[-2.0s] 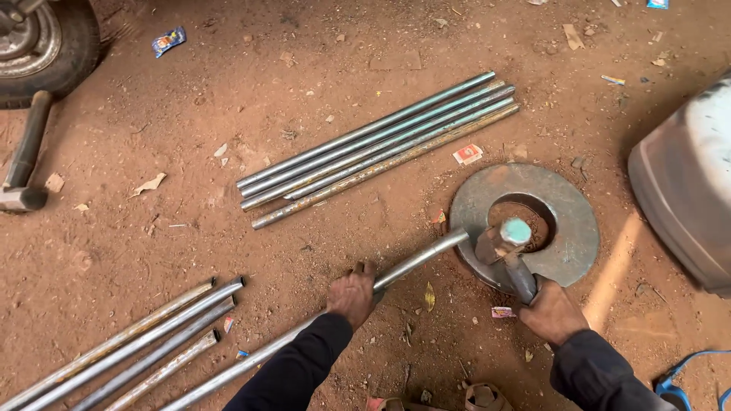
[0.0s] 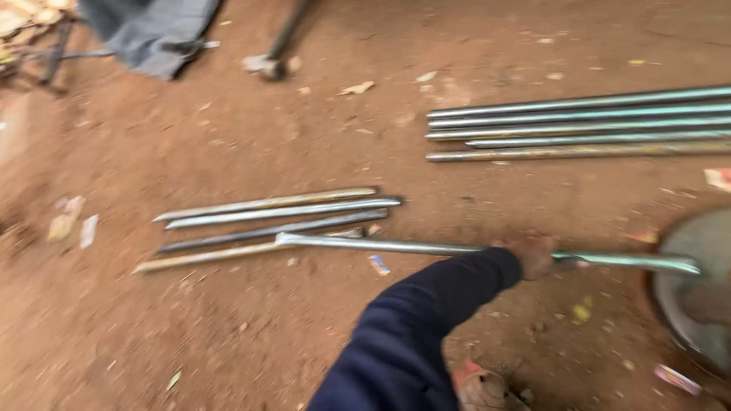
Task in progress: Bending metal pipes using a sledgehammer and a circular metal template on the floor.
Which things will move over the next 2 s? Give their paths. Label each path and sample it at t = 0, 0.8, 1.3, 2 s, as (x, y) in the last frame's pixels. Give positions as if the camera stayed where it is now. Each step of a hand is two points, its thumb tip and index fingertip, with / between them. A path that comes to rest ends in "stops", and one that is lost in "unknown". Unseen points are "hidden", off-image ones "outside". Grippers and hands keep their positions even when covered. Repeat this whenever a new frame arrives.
long metal pipe with flattened ends: (480, 251) (439, 261) (443, 266) (441, 269)
left hand: (579, 268)/(545, 256) (593, 294)/(540, 283) (588, 298)/(536, 287) (580, 293)/(538, 283)

